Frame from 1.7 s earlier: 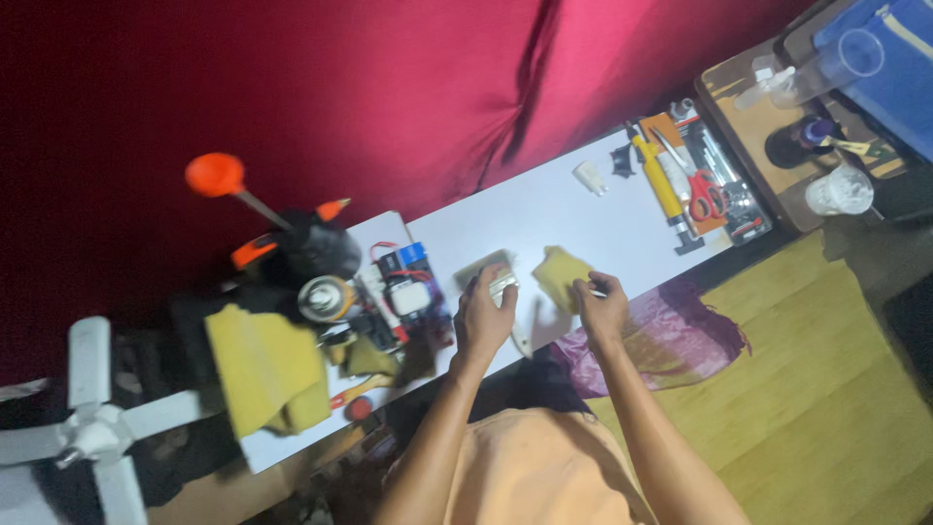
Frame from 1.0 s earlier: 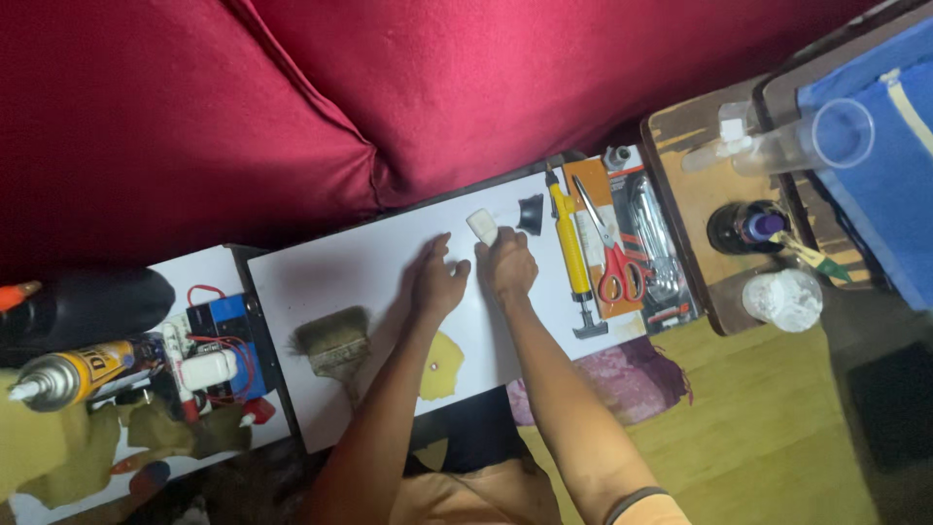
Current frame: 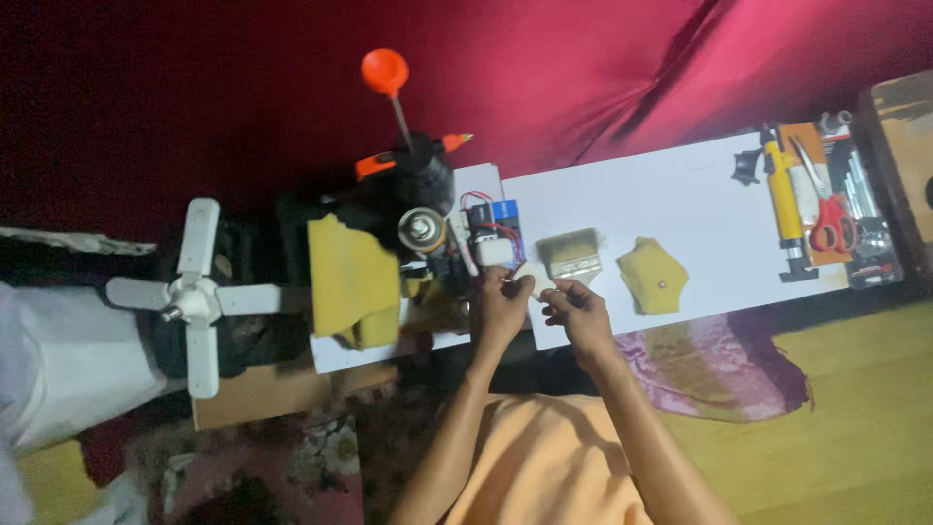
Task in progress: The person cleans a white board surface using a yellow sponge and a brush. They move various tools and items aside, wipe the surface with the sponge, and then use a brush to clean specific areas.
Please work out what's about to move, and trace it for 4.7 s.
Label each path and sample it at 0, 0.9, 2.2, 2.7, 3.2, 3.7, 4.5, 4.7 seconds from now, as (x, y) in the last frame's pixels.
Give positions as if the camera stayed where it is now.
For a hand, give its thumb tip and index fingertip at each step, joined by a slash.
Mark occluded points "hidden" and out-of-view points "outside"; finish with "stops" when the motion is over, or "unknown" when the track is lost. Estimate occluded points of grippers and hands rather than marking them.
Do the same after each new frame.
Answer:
white charger plug: (593, 230) (424, 271) stops
black curved plastic piece: (746, 166) (746, 166) (746, 166) (746, 166) (746, 166) (746, 166) (735, 223) (702, 235)
left hand: (530, 278)/(515, 278) (449, 322)/(423, 296) (451, 328)/(430, 309) (512, 308)/(500, 292) (665, 300)/(655, 278) (763, 221)/(747, 184) (779, 236)/(768, 194) (743, 249)/(729, 207)
right hand: (549, 294)/(548, 287) (434, 274)/(444, 267) (432, 281)/(443, 246) (544, 314)/(573, 284) (710, 311)/(732, 292) (776, 211)/(802, 176) (780, 240)/(768, 233) (745, 247)/(732, 244)

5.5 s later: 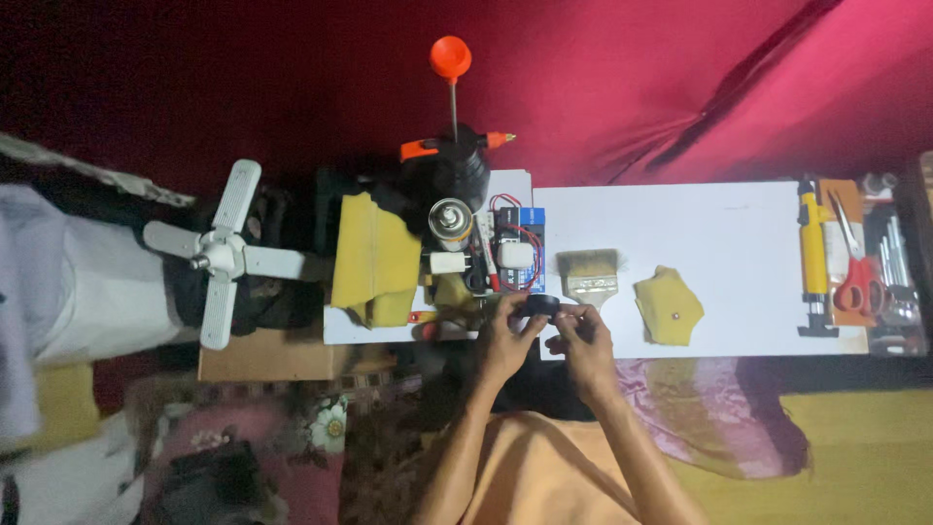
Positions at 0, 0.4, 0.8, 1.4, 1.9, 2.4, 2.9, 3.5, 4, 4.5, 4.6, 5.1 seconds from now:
black curved plastic piece: (541, 305) (478, 306) (462, 266) (471, 259) (474, 259) (483, 252) stops
yellow hand pump: (812, 255) (812, 255) (812, 255) (812, 255) (812, 255) (812, 255) (812, 255) (812, 255) (818, 268) (774, 289) (739, 292) (550, 296)
red-handled scissors: (856, 270) (856, 270) (856, 270) (856, 270) (856, 270) (856, 270) (856, 270) (856, 270) (861, 302) (765, 326) (727, 326) (596, 316)
left hand: (547, 315)/(526, 293) (458, 308)/(453, 294) (449, 278)/(439, 263) (457, 275)/(438, 249) (467, 281)/(441, 246) (534, 284)/(526, 265) (742, 320)/(737, 301) (886, 312)/(844, 276) (863, 312)/(841, 281) (797, 343)/(786, 305) (758, 343)/(747, 298) (561, 346)/(540, 309)
right hand: (559, 317)/(561, 313) (497, 299)/(500, 303) (482, 276)/(487, 274) (469, 274)/(483, 254) (472, 281)/(490, 254) (546, 305)/(571, 278) (762, 339)/(783, 326) (891, 325)/outside (900, 327)/(931, 318) (810, 349)/(786, 331) (760, 357)/(740, 338) (609, 345)/(592, 343)

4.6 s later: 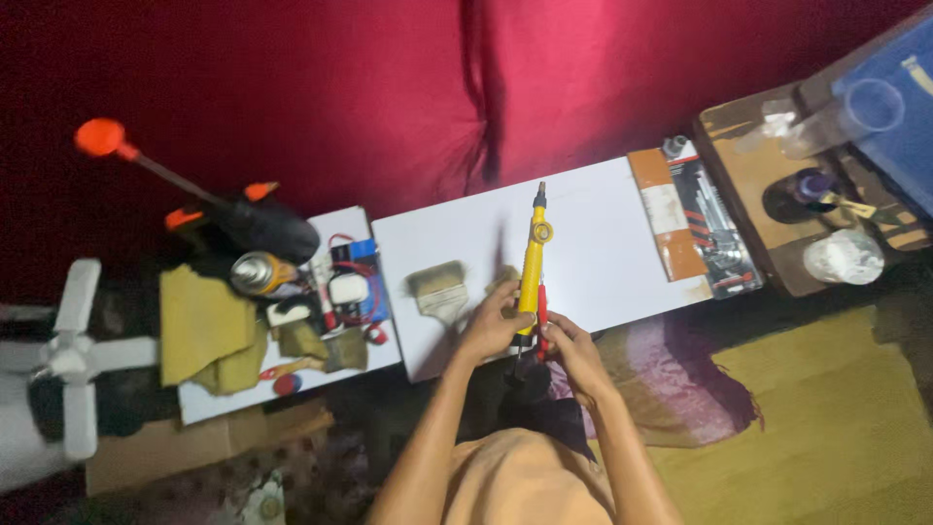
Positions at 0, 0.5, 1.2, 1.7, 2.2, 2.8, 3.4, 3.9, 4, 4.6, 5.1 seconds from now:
yellow hand pump: (531, 273) (360, 330) (377, 314) (396, 297) (382, 288) (378, 288) (382, 298) (402, 294) stops
red-handled scissors: (542, 306) (429, 334) (420, 310) (428, 296) (421, 293) (410, 294) (407, 298) (448, 302) stops
orange package with white label: (665, 211) (665, 211) (665, 211) (665, 211) (665, 211) (665, 211) (665, 211) (665, 211) (665, 211) (653, 213) (645, 227)
left hand: (535, 316)/(520, 277) (365, 374)/(342, 344) (387, 358)/(371, 329) (408, 326)/(388, 307) (408, 335)/(397, 307) (404, 329)/(392, 309) (409, 349)/(399, 325) (533, 328)/(531, 312) (565, 320)/(561, 305) (673, 251)/(645, 236) (650, 258)/(629, 254)
right hand: (545, 328)/(536, 315) (425, 359)/(421, 361) (417, 312)/(416, 301) (434, 306)/(427, 293) (417, 313)/(427, 299) (404, 325)/(424, 298) (420, 331)/(429, 301) (598, 322)/(626, 310) (638, 311)/(672, 300) (668, 278)/(709, 250) (663, 294)/(704, 266)

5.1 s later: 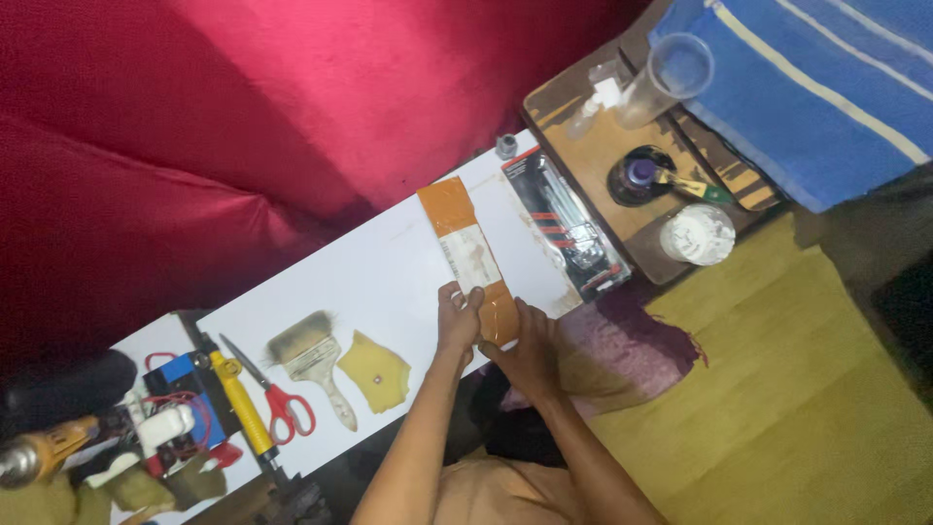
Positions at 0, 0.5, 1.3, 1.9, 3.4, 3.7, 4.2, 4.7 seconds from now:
orange package with white label: (469, 258) (370, 320) (280, 355) (267, 360) (239, 383) stops
hex key set in packaging: (566, 223) (566, 223) (566, 223) (566, 223) (540, 229) (538, 230) (543, 273) (490, 314)
left hand: (479, 293)/(464, 289) (326, 382)/(312, 370) (235, 441)/(192, 422) (244, 432)/(231, 419) (558, 288)/(535, 277) (549, 282)/(527, 280) (544, 299)/(536, 284) (481, 351)/(472, 326)
right hand: (484, 342)/(524, 296) (311, 411)/(324, 357) (259, 398)/(269, 373) (249, 403)/(260, 368) (588, 291)/(589, 289) (579, 304)/(577, 306) (576, 346)/(565, 342) (502, 356)/(510, 335)

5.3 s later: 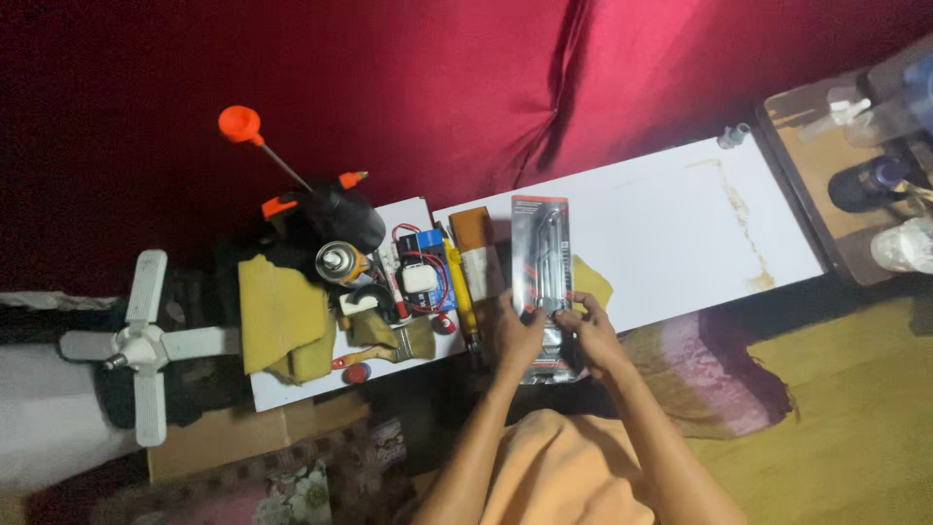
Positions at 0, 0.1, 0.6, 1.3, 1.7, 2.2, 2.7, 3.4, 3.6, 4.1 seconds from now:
hex key set in packaging: (544, 284) (511, 282) (467, 276) (463, 276) (475, 268) (477, 284) stops
small grey pipe fitting: (733, 137) (733, 137) (733, 137) (733, 137) (733, 137) (733, 137) (733, 137) (731, 199) (712, 241) (571, 303)
left hand: (543, 309)/(515, 290) (512, 307)/(477, 286) (488, 294)/(458, 278) (490, 303)/(468, 292) (503, 295)/(484, 287) (625, 265)/(600, 245) (756, 151)/(740, 131) (741, 200)/(728, 190) (723, 243)/(709, 236) (574, 310)/(560, 300)
right hand: (560, 313)/(563, 294) (529, 309)/(534, 292) (491, 299)/(496, 283) (479, 302)/(497, 279) (514, 307)/(531, 282) (672, 289)/(689, 271) (774, 167)/(785, 143) (750, 204)/(748, 189) (728, 249)/(724, 233) (584, 312)/(581, 297)

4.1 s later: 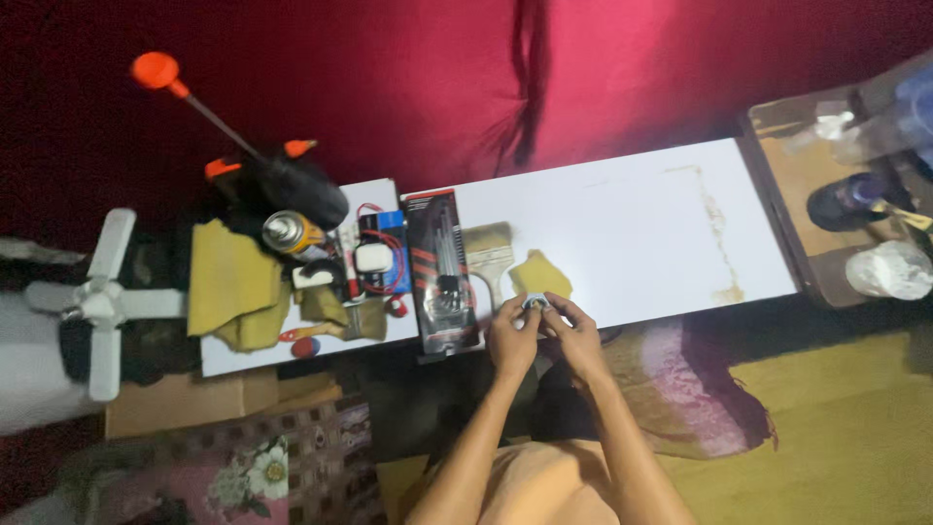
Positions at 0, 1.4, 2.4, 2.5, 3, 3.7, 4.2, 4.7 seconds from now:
small grey pipe fitting: (535, 303) (392, 287) (450, 281) stops
plastic cup of white paste: (889, 271) (889, 271) (889, 271) (889, 271) (844, 301) (852, 299) (897, 290) outside
black tub holding a purple bottle and small brush: (847, 201) (847, 201) (847, 201) (847, 201) (847, 201) (847, 201) (847, 201) (862, 217)
left hand: (536, 311)/(525, 300) (405, 338)/(396, 328) (655, 319)/(645, 303) (695, 312)/(685, 297) (857, 295)/(840, 277) (854, 292)/(842, 281) (868, 263)/(805, 226) (923, 234)/(886, 187)
right hand: (546, 314)/(546, 298) (407, 306)/(403, 267) (719, 344)/(741, 330) (755, 343)/(776, 331) (875, 324)/(882, 321) (878, 322)/(870, 321) outside/(932, 306) outside

